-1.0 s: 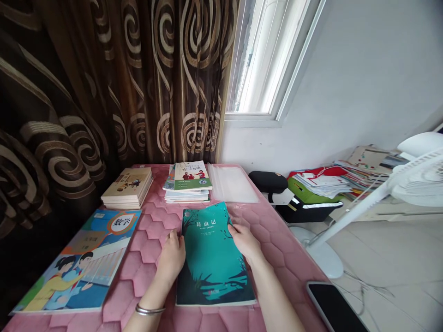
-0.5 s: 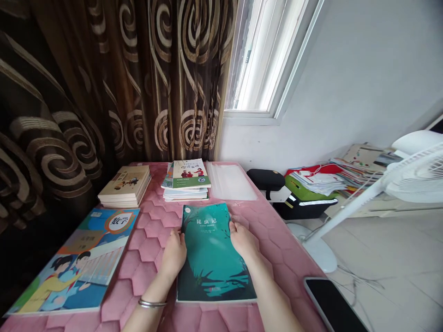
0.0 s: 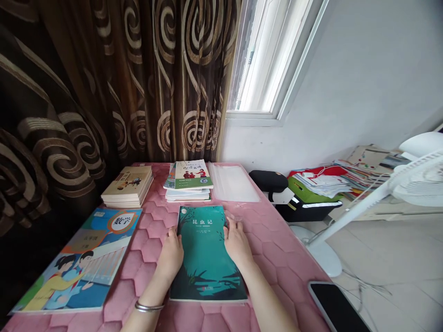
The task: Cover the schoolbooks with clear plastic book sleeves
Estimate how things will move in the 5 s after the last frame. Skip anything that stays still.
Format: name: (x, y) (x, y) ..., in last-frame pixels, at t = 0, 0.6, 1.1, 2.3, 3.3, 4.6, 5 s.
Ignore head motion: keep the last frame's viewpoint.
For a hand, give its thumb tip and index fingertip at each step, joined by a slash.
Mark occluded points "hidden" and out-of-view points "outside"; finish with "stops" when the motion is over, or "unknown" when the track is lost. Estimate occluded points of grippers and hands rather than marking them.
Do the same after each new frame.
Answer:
left hand: (176, 234)/(178, 227) (176, 241)/(181, 227) (244, 294)/(239, 260) (199, 220)/(196, 208) (193, 259)/(192, 237) (207, 282)/(212, 256) (204, 281)/(211, 253)
right hand: (227, 227)/(226, 220) (225, 229)/(220, 220) (217, 229)/(212, 217) (216, 218)/(216, 208) (201, 266)/(204, 241) (181, 242)/(174, 229) (175, 220)/(175, 208)

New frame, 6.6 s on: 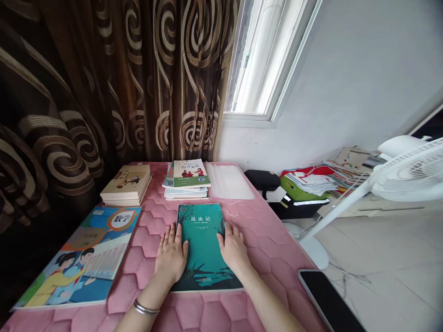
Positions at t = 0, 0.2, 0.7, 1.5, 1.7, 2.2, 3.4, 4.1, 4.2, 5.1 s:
teal paperback book: (203, 244) (203, 244) (204, 244) (212, 210) (195, 210) (201, 249) (201, 252) stops
clear plastic book sleeve: (203, 244) (203, 244) (205, 244) (213, 210) (196, 208) (202, 249) (202, 252) (201, 253) (201, 252) (199, 207)
left hand: (185, 241)/(179, 226) (185, 241)/(179, 226) (185, 242)/(179, 226) (174, 236)/(177, 228) (156, 226)/(162, 222) (165, 231)/(166, 226) (162, 237)/(160, 241) (164, 249)/(157, 250) (166, 254)/(157, 253) unknown
right hand: (220, 233)/(225, 223) (220, 235)/(227, 227) (218, 238)/(215, 241) (221, 208)/(220, 204) (219, 223)/(209, 220) (221, 273)/(210, 266) (239, 253)/(239, 245) (242, 266)/(238, 263) (242, 268)/(238, 266) (240, 193)/(238, 198)

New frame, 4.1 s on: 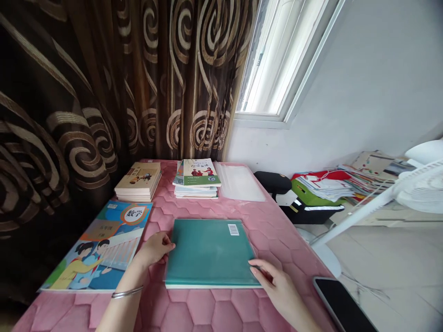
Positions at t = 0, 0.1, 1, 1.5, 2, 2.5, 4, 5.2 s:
clear plastic book sleeve: (211, 251) (211, 250) (210, 206) (206, 202) (208, 204) stops
right hand: (254, 267)/(249, 263) (255, 269)/(250, 267) (254, 194)/(252, 198) (229, 177)/(228, 177) (209, 289)/(204, 259) (214, 287)/(205, 265) (224, 229)/(221, 231) (196, 245)/(188, 230)

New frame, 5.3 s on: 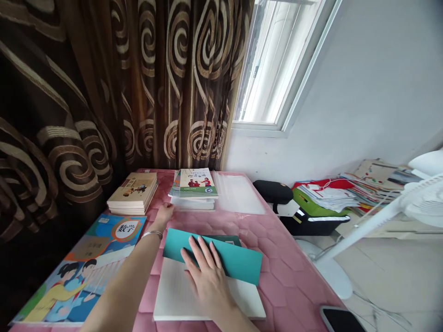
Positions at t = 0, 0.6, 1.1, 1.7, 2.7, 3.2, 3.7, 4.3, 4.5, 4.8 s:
left hand: (176, 200)/(176, 202) (172, 219)/(172, 219) (178, 242)/(167, 219) (176, 242)/(167, 219) (176, 238)/(167, 221) stops

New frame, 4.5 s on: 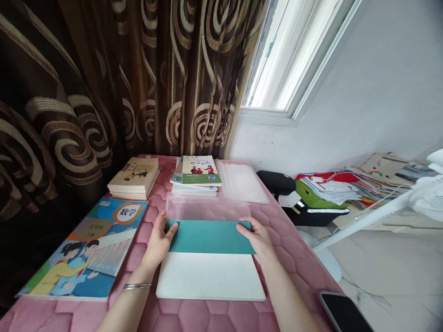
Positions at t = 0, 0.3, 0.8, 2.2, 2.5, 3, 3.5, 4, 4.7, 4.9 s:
left hand: (177, 222)/(168, 208) (177, 222)/(169, 208) (177, 220)/(167, 210) (177, 220)/(171, 212) (175, 222)/(172, 213) (176, 220)/(172, 212) (176, 223)/(173, 212) stops

